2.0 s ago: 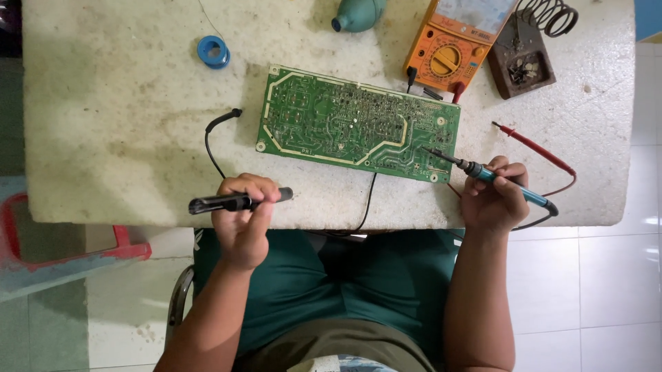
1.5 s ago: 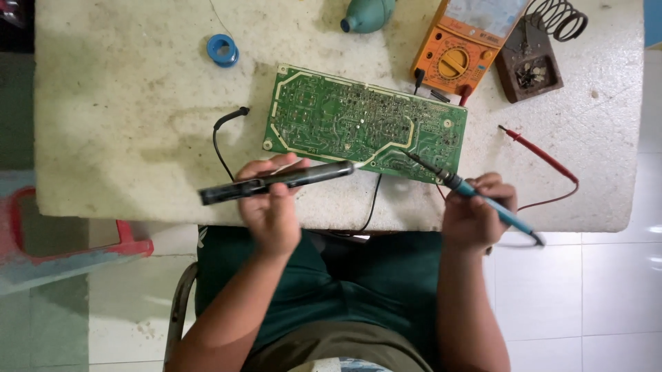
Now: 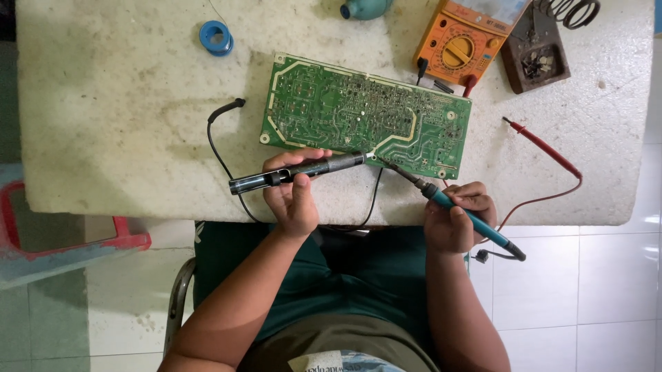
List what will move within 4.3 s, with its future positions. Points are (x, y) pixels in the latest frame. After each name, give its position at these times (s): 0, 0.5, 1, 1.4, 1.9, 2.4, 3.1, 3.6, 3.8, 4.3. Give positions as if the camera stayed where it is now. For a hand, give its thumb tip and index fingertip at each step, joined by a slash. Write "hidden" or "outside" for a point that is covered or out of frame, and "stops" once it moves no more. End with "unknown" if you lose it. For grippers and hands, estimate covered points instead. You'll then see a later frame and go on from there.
black desoldering pump: (301, 172) (302, 173) (300, 175) (300, 177) (278, 215) (280, 207) (259, 195) (254, 195) (241, 192) (270, 157)
left hand: (303, 175)/(300, 159) (304, 176)/(301, 160) (304, 178)/(301, 161) (303, 180)/(301, 166) (293, 248)/(299, 218) (289, 207)/(297, 219) (280, 181)/(280, 207) (278, 199)/(271, 190) (267, 195)/(260, 184) (278, 162)/(269, 148)

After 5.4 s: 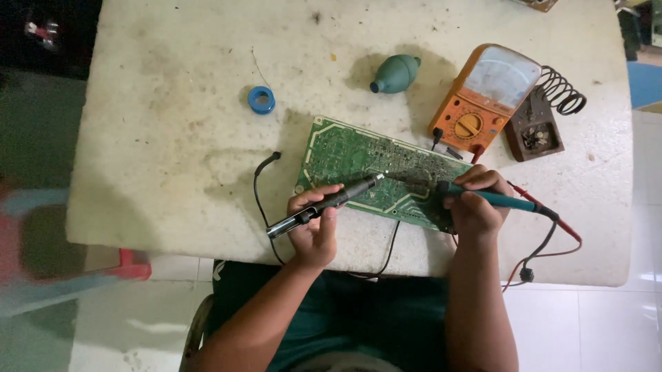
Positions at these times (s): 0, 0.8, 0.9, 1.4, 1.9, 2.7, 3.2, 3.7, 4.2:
black desoldering pump: (326, 205) (326, 203) (326, 204) (327, 206) (326, 205) (325, 205) (320, 209) (287, 264) (282, 251)
left hand: (332, 209)/(322, 198) (331, 209)/(320, 198) (331, 208)/(320, 197) (333, 208)/(324, 199) (331, 209)/(323, 199) (332, 207)/(324, 199) (326, 208)/(321, 203) (292, 299)/(305, 265) (277, 269)/(301, 260)

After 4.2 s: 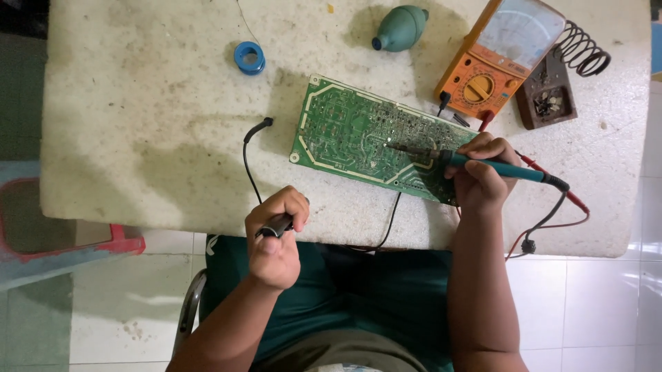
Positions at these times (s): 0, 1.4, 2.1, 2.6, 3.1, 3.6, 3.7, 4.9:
black desoldering pump: (276, 225) (236, 208) (255, 190) (251, 191) (250, 192) (256, 195) (256, 198) (254, 205)
teal soldering iron: (476, 163) (476, 162) (476, 160) (428, 166) (417, 168) stops
left hand: (271, 245)/(297, 234) (255, 207)/(246, 202) (257, 194)/(243, 186) (252, 195)/(241, 187) (252, 193)/(241, 186) (257, 199)/(246, 191) (260, 199)/(249, 192) (256, 206)/(250, 198)
right hand: (467, 165)/(476, 163) (469, 165)/(475, 161) (472, 165)/(479, 159) (422, 169)/(428, 162) (408, 169)/(415, 165) stops

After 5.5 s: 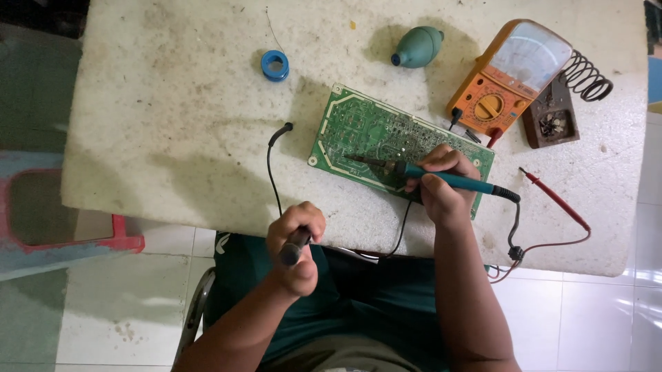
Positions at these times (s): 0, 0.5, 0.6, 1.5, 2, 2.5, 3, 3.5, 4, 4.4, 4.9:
black desoldering pump: (296, 243) (306, 221) (307, 221) (272, 196) (265, 192) (266, 194) (269, 200) (271, 201) (267, 205) (278, 236) (308, 243)
left hand: (308, 277)/(319, 240) (319, 223)/(325, 237) (320, 224)/(323, 237) (291, 198)/(286, 183) (266, 195)/(234, 191) (267, 198)/(239, 194) (270, 202)/(245, 200) (273, 204)/(248, 200) (269, 206)/(250, 201) (291, 245)/(268, 233) (288, 282)/(326, 244)

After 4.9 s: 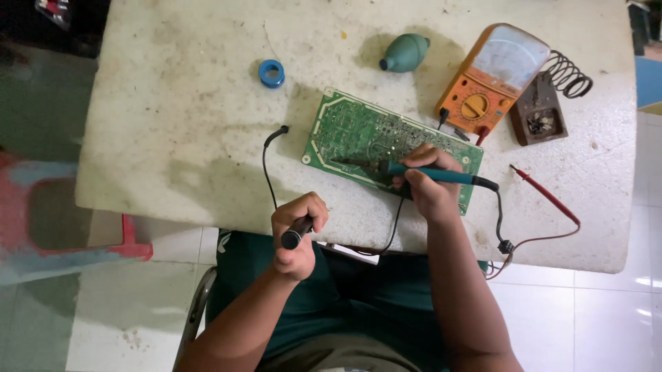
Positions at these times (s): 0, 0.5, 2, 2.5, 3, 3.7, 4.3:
black desoldering pump: (297, 231) (310, 215) (352, 156) (350, 148) (348, 159) (352, 169) (352, 169)
teal soldering iron: (416, 172) (417, 171) (478, 147) (495, 160) (497, 171) (489, 176) (487, 175)
left hand: (277, 264)/(316, 235) (314, 211)/(326, 227) (364, 164)/(347, 150) (362, 153)/(348, 140) (361, 166)/(341, 153) (366, 173)/(348, 165) (367, 170)/(349, 165)
right hand: (405, 171)/(409, 169) (405, 170)/(407, 167) (481, 154)/(476, 137) (498, 157)/(499, 143) (476, 167)/(487, 162) (467, 172)/(472, 170) (460, 169)/(467, 170)

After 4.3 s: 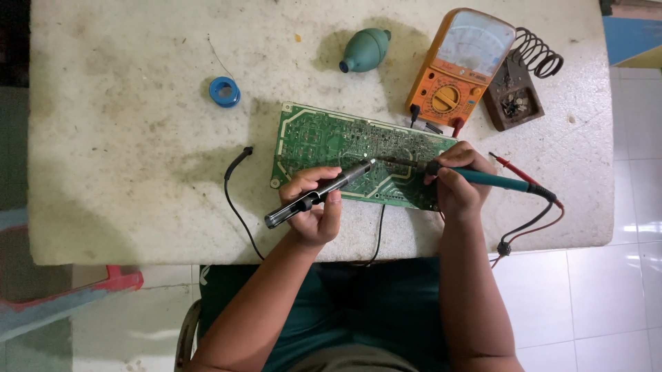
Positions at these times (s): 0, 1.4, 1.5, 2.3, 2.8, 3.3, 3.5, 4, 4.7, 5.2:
black desoldering pump: (321, 192) (320, 195) (317, 194) (303, 267) (328, 242) (318, 237) (307, 235) (292, 180) (300, 196) (304, 197)
teal soldering iron: (465, 175) (463, 174) (463, 174) (466, 175) (467, 174) (466, 175) (466, 176) (465, 173) (454, 174) (451, 176)
left hand: (337, 191)/(317, 188) (336, 193)/(319, 188) (329, 194)/(312, 188) (286, 302)/(318, 272) (338, 249)/(329, 239) (331, 244)/(328, 219) (333, 237)/(326, 228) (297, 179)/(291, 172) (312, 204)/(302, 185) (318, 204)/(305, 185)

